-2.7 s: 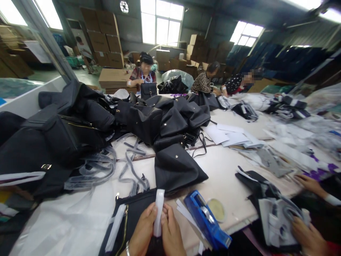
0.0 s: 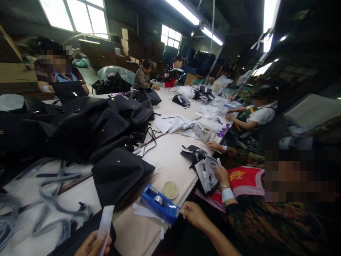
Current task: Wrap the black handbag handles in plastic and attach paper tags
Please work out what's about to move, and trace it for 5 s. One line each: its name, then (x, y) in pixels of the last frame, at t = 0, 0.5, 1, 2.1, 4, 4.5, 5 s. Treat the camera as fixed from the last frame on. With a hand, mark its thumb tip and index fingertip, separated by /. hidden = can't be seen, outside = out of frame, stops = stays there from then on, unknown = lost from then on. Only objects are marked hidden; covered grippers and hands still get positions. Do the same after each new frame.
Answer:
white paper-wrapped strip: (104, 233) (104, 232) (98, 235) (94, 234) hidden hidden hidden
black handbag with plastic-wrapped handles: (80, 240) (80, 240) (80, 240) (80, 240) hidden hidden outside
right hand: (183, 210)/(183, 216) (185, 220)/(186, 226) (106, 235)/(99, 245) (108, 229)/(103, 214) (19, 221)/(36, 197) unknown

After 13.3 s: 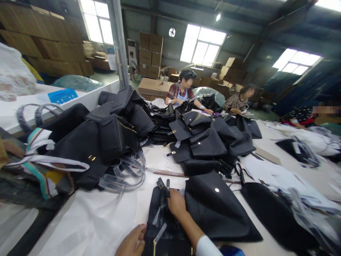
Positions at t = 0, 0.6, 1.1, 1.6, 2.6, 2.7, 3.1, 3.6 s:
black backpack with gold zipper and straps: (166, 226) (170, 200) (164, 190) (161, 188) (186, 246) (192, 251) outside outside
right hand: (171, 198)/(170, 194) (180, 185)/(176, 183) (184, 166)/(184, 166) (181, 169)/(183, 169) (215, 245)/(211, 214) (225, 242)/(222, 212) (232, 250)/(224, 247) outside/(238, 251)

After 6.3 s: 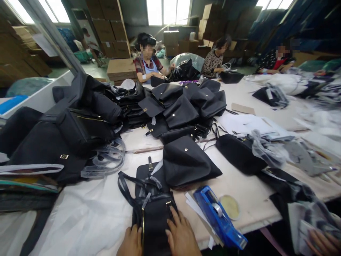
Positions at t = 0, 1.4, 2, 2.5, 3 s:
black backpack with gold zipper and straps: (155, 210) (127, 223) (133, 216) stops
right hand: (171, 234)/(167, 222) (141, 200)/(144, 193) (164, 201)/(168, 187) unknown

